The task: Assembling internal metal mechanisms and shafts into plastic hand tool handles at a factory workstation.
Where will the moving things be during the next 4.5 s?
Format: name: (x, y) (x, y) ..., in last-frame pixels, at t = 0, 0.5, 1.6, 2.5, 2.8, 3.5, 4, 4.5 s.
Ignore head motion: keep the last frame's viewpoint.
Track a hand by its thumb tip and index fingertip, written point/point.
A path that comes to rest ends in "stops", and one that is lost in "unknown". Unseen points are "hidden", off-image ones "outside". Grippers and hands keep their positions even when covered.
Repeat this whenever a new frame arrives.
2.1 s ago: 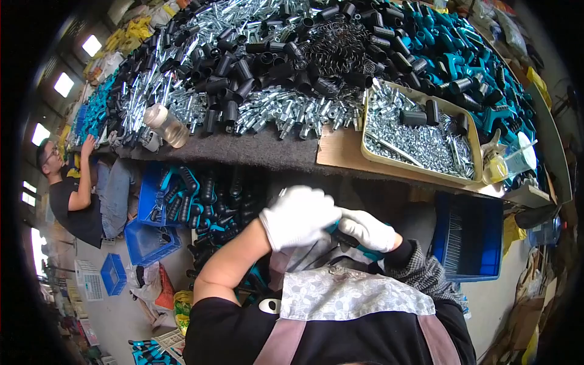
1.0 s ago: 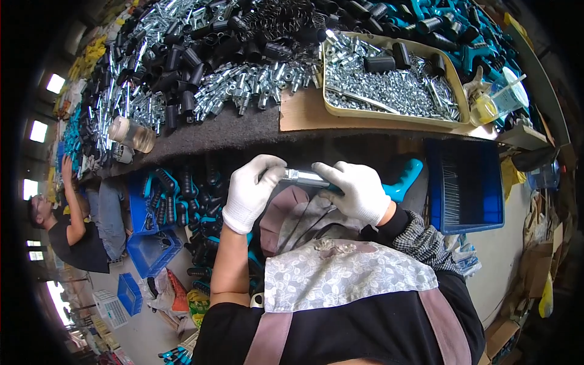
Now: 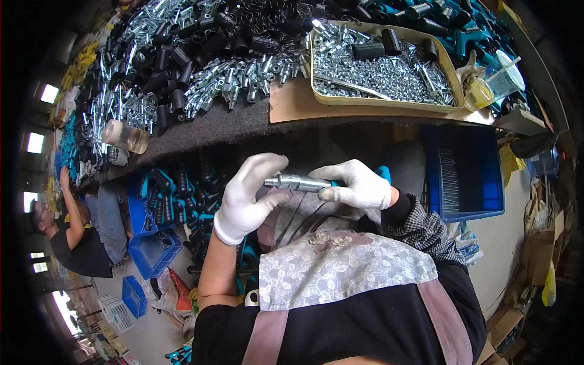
teal and black tool handle with metal barrel: (351, 185) (369, 181) (361, 187) (359, 186) (347, 171) (322, 181) (327, 173) hidden
short metal nozzle fitting: (276, 182) (281, 178) (278, 183) (285, 182) (297, 151) hidden hidden hidden
left hand: (287, 192)/(285, 169) (287, 177)/(285, 181) (292, 194)/(293, 178) (292, 192)/(294, 178) (300, 186)/(290, 159) (321, 200)/(319, 178) (328, 188)/(322, 172) (331, 184)/(328, 178)
right hand: (321, 197)/(311, 179) (323, 193)/(318, 167) (326, 198)/(318, 175) (326, 195)/(318, 174) (333, 183)/(325, 170) (325, 171)/(321, 167) (323, 175)/(319, 173) (321, 158)/(322, 156)

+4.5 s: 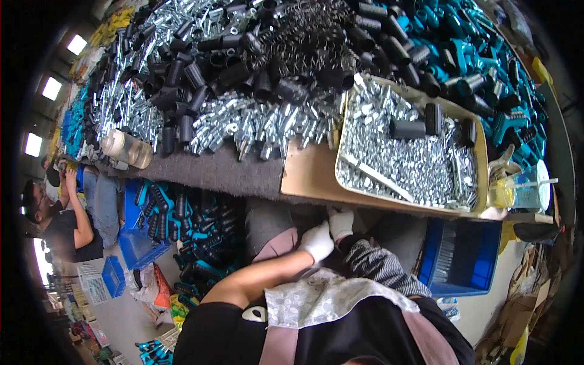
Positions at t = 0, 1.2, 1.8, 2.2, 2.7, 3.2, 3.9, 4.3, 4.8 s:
teal and black tool handle with metal barrel: hidden (181, 303) (220, 286) (226, 273) (222, 272) (207, 305) stops
left hand: (329, 236)/(327, 229) (209, 285)/(198, 261) (227, 281)/(222, 267) (232, 270)/(228, 262) (246, 284)/(245, 267) (238, 266)/(240, 246) (246, 14)/(237, 11) (263, 19)/(262, 22) (257, 28)/(264, 24)
right hand: (324, 208)/(326, 205) (348, 210)/(342, 210) (345, 214)/(341, 213) (339, 215)/(336, 216) (338, 225)/(334, 224) (304, 239)/(294, 231) (266, 184)/(262, 174) (262, 187)/(260, 176) (265, 177)/(261, 168)

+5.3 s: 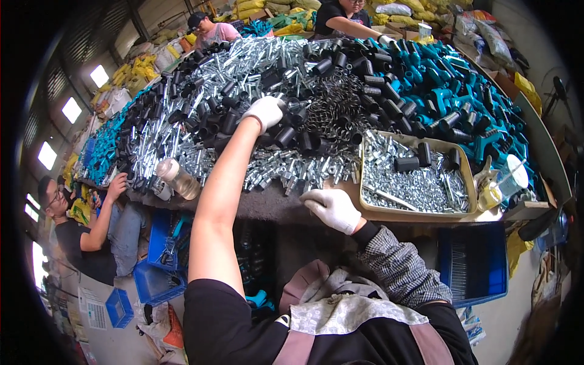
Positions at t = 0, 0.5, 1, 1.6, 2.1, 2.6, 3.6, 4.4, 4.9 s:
slotted metal tube: hidden hidden (307, 190) (365, 252) (337, 260) (333, 260) (356, 250) (361, 277) (364, 279)
metal plunger shaft: hidden hidden (342, 194) (413, 234) (328, 244) (325, 254) hidden hidden hidden
black coil spring: hidden hidden hidden hidden hidden hidden (379, 261) (376, 276) (377, 277)
left hand: (284, 113)/(285, 108) (284, 110)/(288, 102) (292, 190)/(294, 177) (342, 274)/(347, 237) (351, 279)/(351, 260) (348, 275)/(344, 258) (338, 244)/(335, 222) (359, 282)/(363, 272) (358, 284)/(364, 274)
right hand: (309, 203)/(307, 198) (311, 199)/(308, 195) (335, 196)/(321, 192) (401, 234)/(384, 239) (367, 249)/(361, 227) (365, 128)/(380, 131) (385, 267)/(381, 254) (458, 248)/(458, 245) (447, 232)/(445, 229)

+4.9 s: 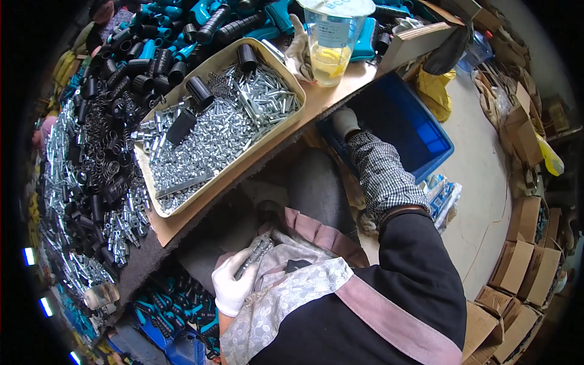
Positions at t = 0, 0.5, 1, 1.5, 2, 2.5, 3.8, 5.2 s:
slotted metal tube: (253, 258) (249, 254) (209, 244) (199, 262) (214, 280) (225, 281) (237, 272) (214, 248)
black coil spring: (265, 244) (262, 239) (207, 221) (196, 243) (221, 262) (234, 264) (242, 262) (220, 232)
thin metal rod with thick head: hidden hidden (236, 243) (224, 263) (243, 233) (237, 253) hidden hidden
left hand: (252, 267)/(248, 254) (251, 259)/(246, 247) (220, 258)/(206, 240) (207, 272)/(197, 258) (224, 288)/(210, 273) (232, 289)/(219, 274) (243, 278)/(232, 267) (221, 256)/(214, 247)
right hand: (332, 117)/(328, 115) (352, 116)/(354, 110) (244, 244)/(237, 234) (234, 265)/(231, 257) (250, 228)/(247, 222) (243, 255)/(238, 248) (233, 242)/(224, 249) (172, 53)/(178, 47)

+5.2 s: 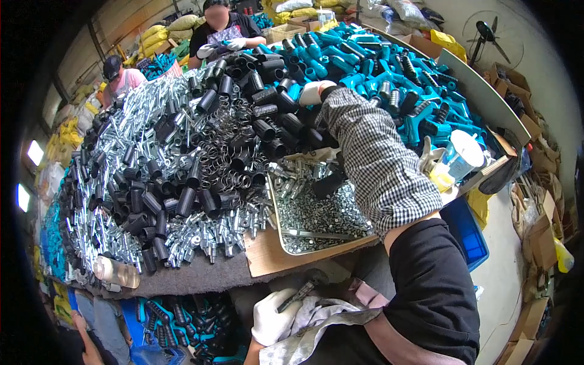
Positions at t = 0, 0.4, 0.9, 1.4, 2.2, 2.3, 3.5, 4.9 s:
slotted metal tube: (297, 296) (294, 299) (309, 313) (304, 323) hidden hidden hidden hidden
black coil spring: (310, 284) (309, 286) (326, 301) (319, 312) hidden hidden hidden hidden
teal tool handle with slot: (296, 92) (317, 92) (368, 181) (358, 300) (326, 329) (323, 330) (321, 317) (314, 310)
left hand: (301, 305)/(298, 295) (298, 307)/(293, 296) (309, 323)/(306, 309) (307, 328)/(302, 317) (328, 340)/(325, 320) (330, 339)/(327, 318) (321, 328)/(316, 309) (308, 325)/(304, 305)
right hand: (303, 105)/(306, 101) (324, 97)/(321, 91) (357, 200)/(364, 185) (364, 315)/(356, 289) (334, 327)/(324, 312) (332, 328)/(321, 312) (352, 187)/(347, 183) (338, 265)/(330, 258)

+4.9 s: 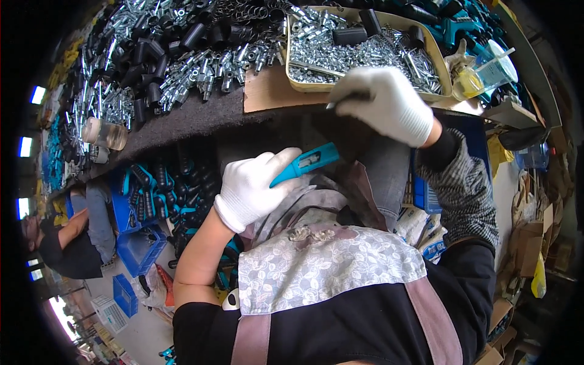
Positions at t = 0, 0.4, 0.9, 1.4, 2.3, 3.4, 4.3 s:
teal tool handle with slot: (304, 164) (292, 171) (291, 168) (292, 178) (312, 190) (318, 166) (306, 168)
small metal pin: (330, 106) (302, 165) (300, 160) hidden hidden hidden hidden
left hand: (293, 184)/(294, 154) (294, 180)/(295, 156) (291, 181)/(292, 154) (298, 182)/(299, 159) (307, 204)/(314, 178) (300, 186)/(307, 155) (301, 179)/(307, 128)
right hand: (344, 107)/(337, 97) (313, 168)/(310, 160) (314, 163)/(310, 157) (315, 173)/(309, 163) (319, 203)/(320, 186) (327, 107)/(330, 86) (306, 158)/(310, 148)

